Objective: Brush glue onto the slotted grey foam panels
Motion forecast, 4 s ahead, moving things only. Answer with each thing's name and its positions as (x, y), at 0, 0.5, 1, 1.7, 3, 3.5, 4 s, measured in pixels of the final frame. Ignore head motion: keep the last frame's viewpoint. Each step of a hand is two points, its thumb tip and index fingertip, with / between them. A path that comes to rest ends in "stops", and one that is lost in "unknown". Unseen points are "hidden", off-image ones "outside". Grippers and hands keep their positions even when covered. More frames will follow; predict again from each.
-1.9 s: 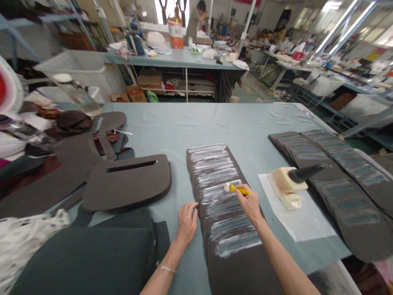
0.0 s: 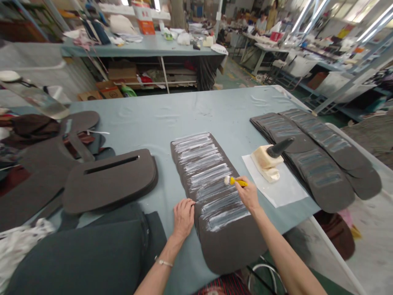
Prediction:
yellow-handled glue brush: (236, 182) (215, 207) (213, 220) (213, 222) (248, 168) (250, 175) (258, 182)
glue-streaked grey foam panel: (226, 218) (226, 218) (226, 218) (226, 218) (217, 199) (222, 196) (229, 209)
left hand: (192, 208)/(196, 204) (195, 220)/(197, 214) (198, 228)/(200, 224) (198, 226)/(199, 220) (193, 194)/(189, 191) unknown
right hand: (233, 184)/(231, 184) (219, 206)/(217, 206) (216, 223)/(212, 221) (219, 221)/(215, 219) (239, 183)/(238, 176) (241, 185)/(242, 180) (252, 195)/(249, 194)

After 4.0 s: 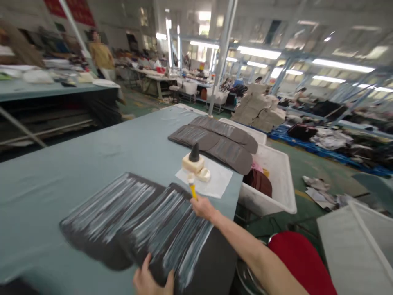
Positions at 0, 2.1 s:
yellow-handled glue brush: (193, 191) (187, 150)
glue-streaked grey foam panel: (177, 244) (216, 130)
left hand: (167, 266)/(150, 252) (168, 204)/(166, 208)
right hand: (194, 207)/(192, 207) (186, 162)/(187, 162)

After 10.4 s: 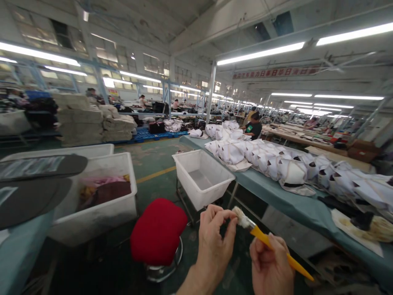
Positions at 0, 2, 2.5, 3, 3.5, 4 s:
yellow-handled glue brush: (265, 239) hidden hidden (242, 238) (245, 240) hidden
left hand: (232, 220)/(235, 218) (217, 210)/(216, 216) (217, 214)/(215, 217) (221, 216)/(222, 219) (222, 216)/(224, 219) (209, 208)/(209, 212)

